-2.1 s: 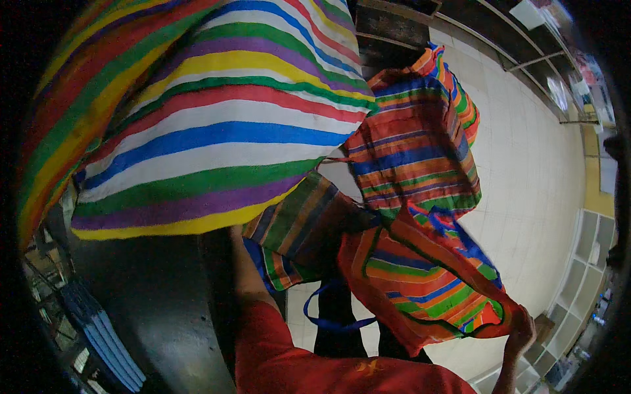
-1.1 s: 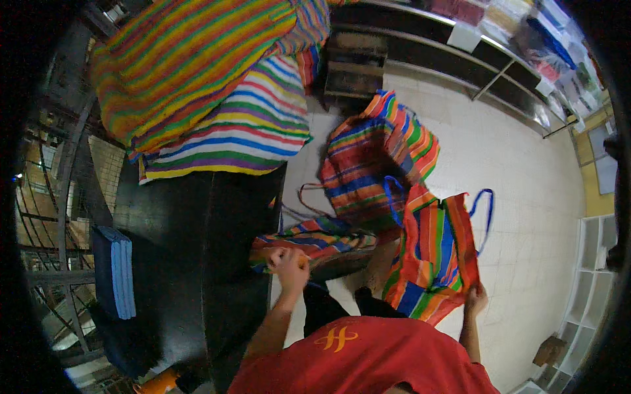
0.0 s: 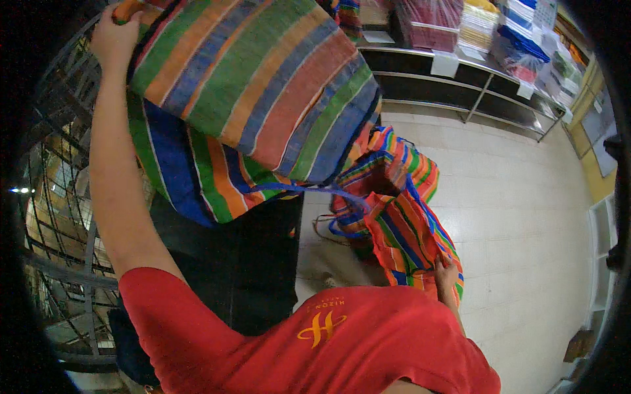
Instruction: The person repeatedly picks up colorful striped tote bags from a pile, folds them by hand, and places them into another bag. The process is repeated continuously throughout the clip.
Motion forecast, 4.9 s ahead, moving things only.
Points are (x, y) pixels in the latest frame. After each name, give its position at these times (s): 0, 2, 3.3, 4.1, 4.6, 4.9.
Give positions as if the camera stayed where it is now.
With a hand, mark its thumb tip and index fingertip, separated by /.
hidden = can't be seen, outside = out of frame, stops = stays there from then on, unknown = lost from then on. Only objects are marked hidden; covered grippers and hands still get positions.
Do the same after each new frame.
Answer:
bright striped tote bag with red rim and blue handles: (412, 241) (360, 194) (318, 218) (324, 212) (321, 217) (316, 219)
faded striped tote bag with dark blue handles: (251, 103) (151, 167) (206, 222) (216, 225) (222, 231) (222, 233)
left hand: (140, 9)/(120, 7) (56, 122)/(47, 121) (231, 219)/(226, 212) (255, 260)/(250, 240) (252, 247)/(248, 246) (219, 257)/(196, 278)
right hand: (440, 255)/(444, 256) (393, 182)/(394, 179) (274, 233)/(271, 224) (262, 189)/(252, 194) (271, 210)/(267, 210) (260, 216)/(264, 215)

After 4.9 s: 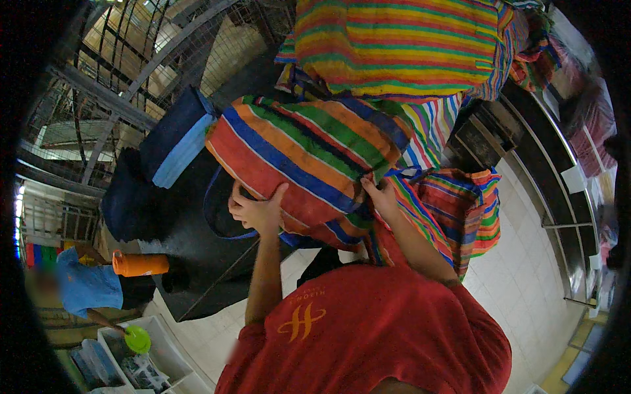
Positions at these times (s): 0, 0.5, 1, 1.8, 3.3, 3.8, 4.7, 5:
bright striped tote bag with red rim and blue handles: (409, 229) (413, 228) (417, 277) (412, 317) (476, 326) (494, 357) (477, 328) (470, 321)
faded striped tote bag with dark blue handles: (308, 165) (304, 166) (338, 147) (494, 281) (434, 295) (455, 318) (485, 307) (471, 306)
left hand: (287, 188)/(244, 190) (271, 195)/(272, 192) (298, 177)/(283, 148) (421, 259)/(438, 241) (434, 310)/(438, 311) (445, 283)/(448, 272) (480, 278)/(489, 271) (441, 302)/(448, 308)
right hand: (360, 181)/(363, 179) (404, 217)/(411, 224) (440, 267)/(446, 253) (470, 327)/(479, 314) (476, 350)/(494, 334) (498, 371)/(512, 359) (462, 351)/(477, 343) (447, 354)/(460, 352)

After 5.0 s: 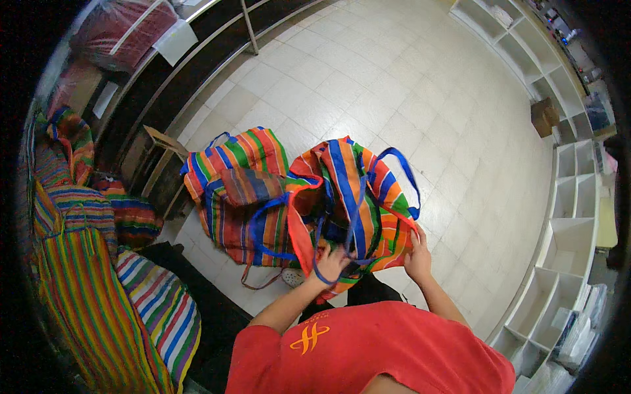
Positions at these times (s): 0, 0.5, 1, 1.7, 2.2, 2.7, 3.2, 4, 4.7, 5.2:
bright striped tote bag with red rim and blue handles: (365, 219) (363, 198) (383, 185) (406, 164) (372, 182) (371, 185) (371, 186) (339, 182) (320, 178) (353, 180)
faded striped tote bag with dark blue handles: (345, 207) (355, 234) (363, 218) (363, 203) (363, 190) (365, 182) (366, 185) (354, 189) (335, 192) (354, 186)
faded striped tote bag with red handles: (242, 217) (242, 217) (242, 217) (242, 217) (242, 217) (242, 217) (253, 192) (213, 236) (239, 226) (239, 226)
left hand: (338, 263)/(345, 251) (358, 197)/(333, 189) (364, 219)/(358, 203) (400, 209)/(394, 172) (338, 217)/(323, 192) (243, 200)/(238, 204) (240, 204)/(239, 206) (154, 243)/(159, 245) (190, 253)/(193, 255) (197, 226)/(207, 236)
right hand: (411, 253)/(411, 230) (414, 258)/(414, 235) (443, 233)/(451, 213) (453, 218)/(458, 185) (423, 218)/(429, 197) (430, 237)/(436, 218) (434, 248)/(442, 227) (397, 198)/(400, 199) (392, 221)/(395, 217) (410, 238)/(412, 234)

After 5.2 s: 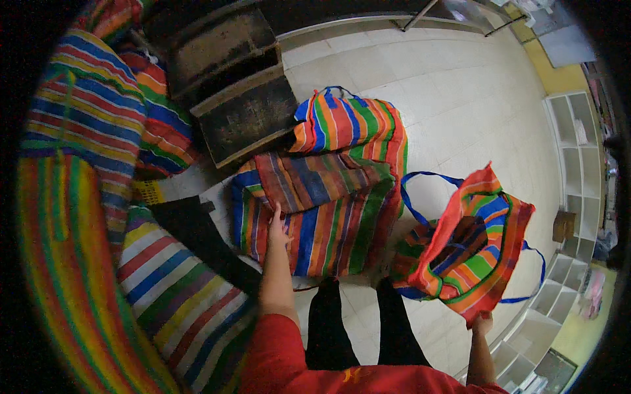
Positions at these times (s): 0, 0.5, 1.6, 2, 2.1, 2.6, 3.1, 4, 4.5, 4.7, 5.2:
bright striped tote bag with red rim and blue handles: (468, 246) (458, 247) (375, 210) (385, 209) (392, 207) (428, 191) stops
faded striped tote bag with red handles: (315, 212) (315, 212) (272, 223) (280, 218) (282, 217) (292, 226) (313, 215) (322, 282) outside outside outside
left hand: (278, 205)/(277, 214) (265, 231)/(243, 233) (271, 277)/(265, 279) (274, 271)/(280, 265) (282, 272)/(287, 266) (363, 288)/(357, 280) (389, 268)/(383, 263) (352, 327)/(334, 312) outside outside outside
right hand: (481, 314)/(483, 311) (457, 316)/(458, 311) (358, 275)/(355, 261) (372, 265)/(371, 259) (388, 259)/(392, 256) (283, 222)/(291, 181) (307, 214)/(305, 198) (357, 332)/(345, 319) (423, 391)/(410, 386) (441, 368)/(432, 360) (404, 385)/(403, 377)

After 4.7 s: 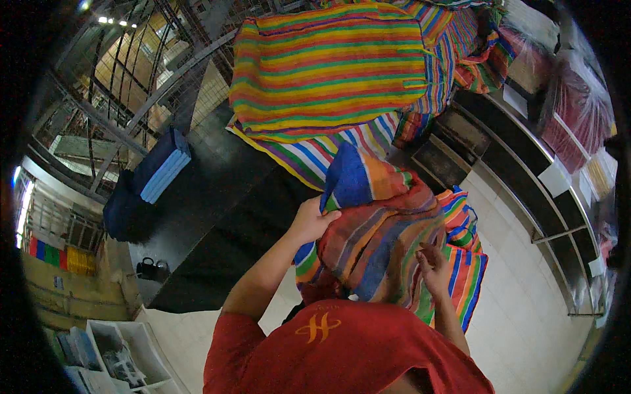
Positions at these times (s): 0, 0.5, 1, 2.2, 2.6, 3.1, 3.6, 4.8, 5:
faded striped tote bag with red handles: (373, 231) (331, 213) (253, 95) (273, 138) (268, 137) (259, 140) (306, 150) (421, 311) (418, 298)
yellow, green and red striped bag: (330, 71) (330, 71) (330, 71) (330, 71) (330, 71) (330, 71) (330, 71) (410, 195) (410, 199)
left hand: (338, 213)/(335, 202) (300, 178)/(297, 170) (171, 57)/(174, 53) (311, 143)/(302, 120) (296, 153)/(294, 133) (255, 179)/(260, 170) (228, 159)/(233, 151) (404, 248)/(401, 245) (416, 249)/(410, 240)
right hand: (418, 254)/(421, 245) (358, 272)/(365, 268) (240, 212)/(240, 188) (333, 186)/(336, 187) (314, 162)/(300, 163) (288, 166)/(297, 162) (330, 208)/(343, 192) (407, 349)/(417, 345) (410, 328)/(418, 326)

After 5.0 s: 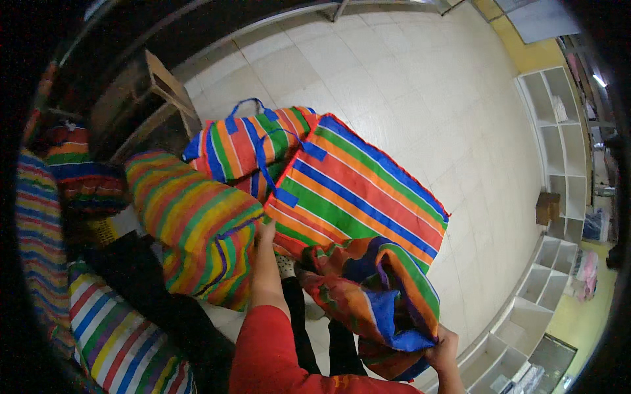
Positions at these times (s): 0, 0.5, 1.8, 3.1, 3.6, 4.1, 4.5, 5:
bright striped tote bag with red rim and blue handles: (357, 192) (361, 201) (287, 333) (229, 285) (361, 272) (206, 309) (323, 334) (228, 325)
faded striped tote bag with red handles: (375, 300) (359, 303) (537, 381) outside hidden outside outside (255, 382)
yellow, green and red striped bag: (197, 227) (130, 272) stops
left hand: (277, 220)/(261, 221) (277, 243)/(274, 238) (284, 391)/(290, 383) outside/(274, 393) outside/(280, 392) outside/(259, 388) outside/(282, 391) outside

